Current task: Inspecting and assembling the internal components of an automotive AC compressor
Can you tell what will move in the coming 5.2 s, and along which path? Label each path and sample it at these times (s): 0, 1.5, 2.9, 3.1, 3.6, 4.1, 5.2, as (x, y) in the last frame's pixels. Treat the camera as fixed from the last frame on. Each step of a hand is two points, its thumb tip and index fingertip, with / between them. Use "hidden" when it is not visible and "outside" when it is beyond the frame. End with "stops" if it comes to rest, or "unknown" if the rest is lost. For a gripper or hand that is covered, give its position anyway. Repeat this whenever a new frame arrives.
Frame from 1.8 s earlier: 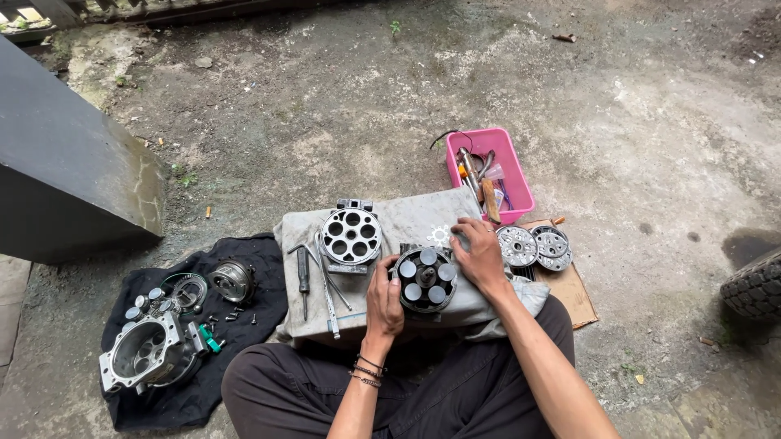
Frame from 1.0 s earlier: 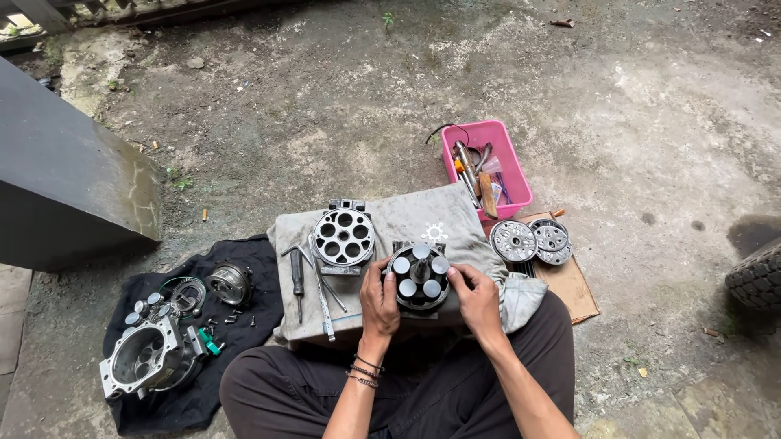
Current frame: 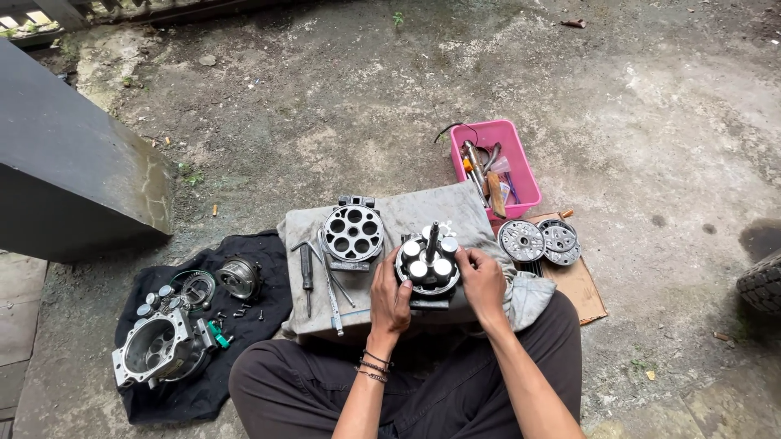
left hand: (408, 282)/(403, 248) (406, 288)/(403, 248) (424, 297)/(395, 243) (425, 297)/(396, 242) (419, 294)/(400, 241) (417, 283)/(401, 242) (418, 278)/(401, 241)
right hand: (456, 248)/(456, 268) (460, 253)/(456, 240) (422, 284)/(438, 238) stops

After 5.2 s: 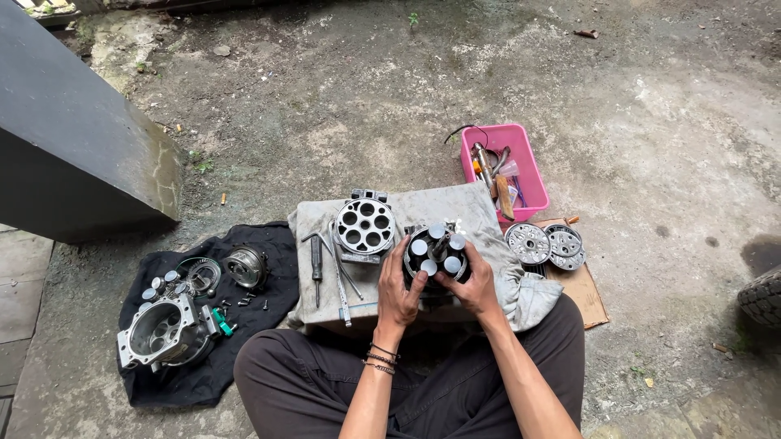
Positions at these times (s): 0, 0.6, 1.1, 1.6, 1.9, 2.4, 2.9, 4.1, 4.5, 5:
left hand: (426, 274)/(410, 236) (424, 274)/(411, 237) (420, 284)/(411, 237) (429, 289)/(411, 237) (419, 282)/(409, 236) (394, 305)/(389, 296) (406, 276)/(409, 266) (397, 269)/(402, 272) (419, 277)/(406, 246) (419, 297)/(421, 278)
right hand: (429, 277)/(449, 238) (428, 279)/(449, 237) (432, 278)/(449, 235) (432, 277)/(448, 236) (431, 277)/(448, 235) (484, 266)/(482, 257) (491, 265)/(491, 262) (475, 264)/(482, 283) stops

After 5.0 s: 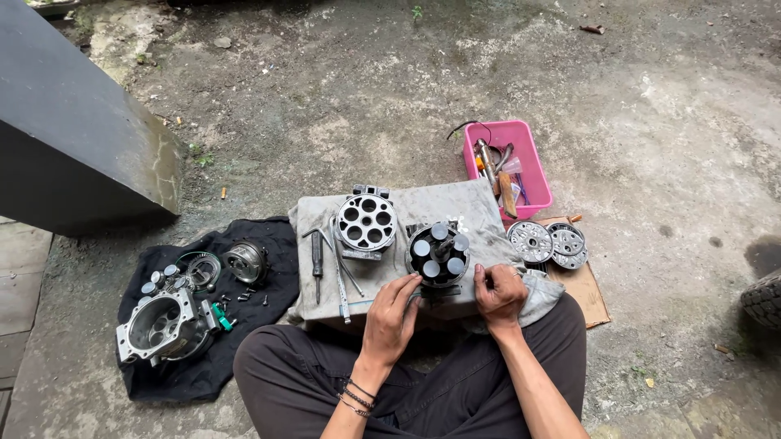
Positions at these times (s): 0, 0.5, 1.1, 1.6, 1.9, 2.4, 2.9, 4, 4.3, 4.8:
compressor housing with five pistons and shaft: (438, 255) (438, 255) (440, 255) (439, 256) (438, 256) (439, 255) (441, 255) (431, 293) (430, 301) (423, 303)
purple toothbrush: (524, 190) (524, 190) (524, 190) (524, 190) (524, 190) (524, 190) (524, 190) (524, 190) (524, 190) (532, 171)
left hand: (422, 296)/(424, 276) (422, 278)/(407, 258) (412, 259)/(412, 243) (410, 256)/(413, 242) (414, 270)/(413, 240) (420, 267)/(410, 241) (421, 267)/(419, 243) (407, 311)/(402, 280) (404, 323)/(399, 290) (399, 323)/(393, 290)
right hand: (478, 262)/(484, 281) (479, 262)/(485, 281) (479, 263)/(485, 282) (479, 262)/(485, 282) (479, 263)/(485, 282) (479, 262)/(485, 282) (480, 261)/(485, 273) (538, 203)/(535, 204) (535, 195)/(533, 203) (529, 184)/(541, 194)

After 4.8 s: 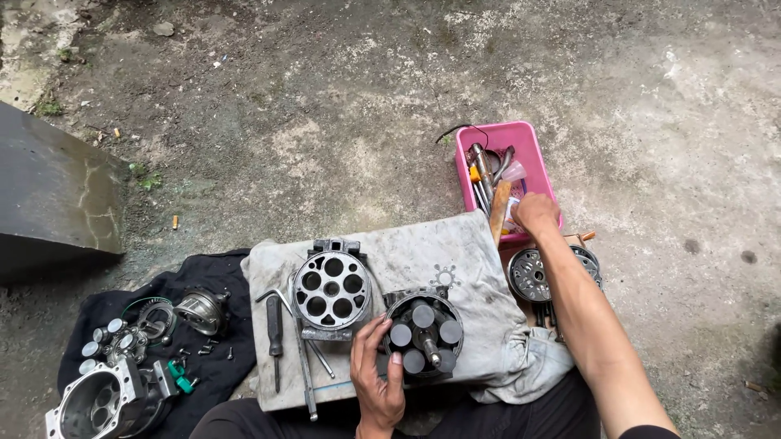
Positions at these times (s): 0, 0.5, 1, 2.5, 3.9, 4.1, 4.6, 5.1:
compressor housing with five pistons and shaft: (423, 334) (413, 334) (410, 303) (423, 297) (424, 292) (422, 292) (424, 289) (431, 281)
purple toothbrush: (525, 191) (489, 335) outside (431, 372) (460, 346) (458, 346) (464, 326) (483, 316)
left hand: (399, 356)/(392, 321) (388, 351)/(382, 318) (418, 373)/(405, 339) (443, 321)/(407, 274) (446, 321)/(407, 271) (444, 321)/(408, 271) (449, 309)/(409, 270) (452, 290)/(421, 256)
right hand: (521, 201)/(533, 211) (551, 248)/(541, 231) (483, 357)/(476, 348) (465, 334)/(457, 351) (467, 319)/(473, 350) (475, 337)/(478, 364) (474, 332)/(482, 361) (485, 330)/(490, 350)

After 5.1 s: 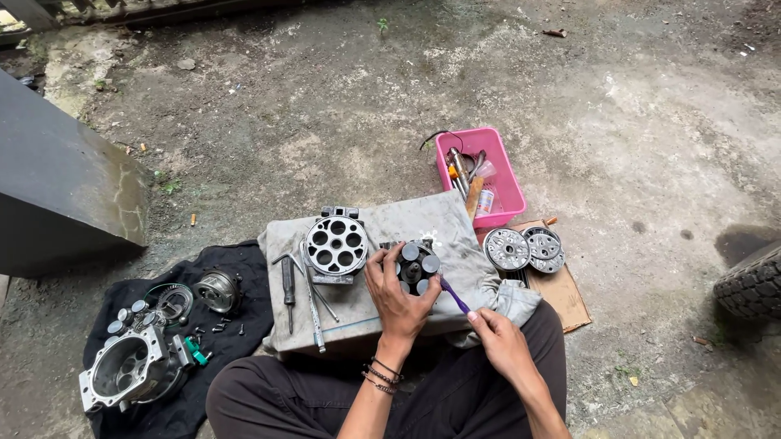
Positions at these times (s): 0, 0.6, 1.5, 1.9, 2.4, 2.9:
purple toothbrush: (455, 296) (460, 282) (447, 268) (460, 285) (466, 297) (472, 268)
left hand: (436, 277)/(405, 244) (431, 281)/(403, 246) (434, 285)/(406, 249) (430, 281)/(404, 247) (440, 280)/(400, 252) (444, 294)/(398, 251)
right hand: (472, 316)/(478, 336) (475, 303)/(474, 307) (465, 283)/(466, 297) (477, 304)/(486, 329) (483, 312)/(492, 338) (486, 285)/(490, 302)

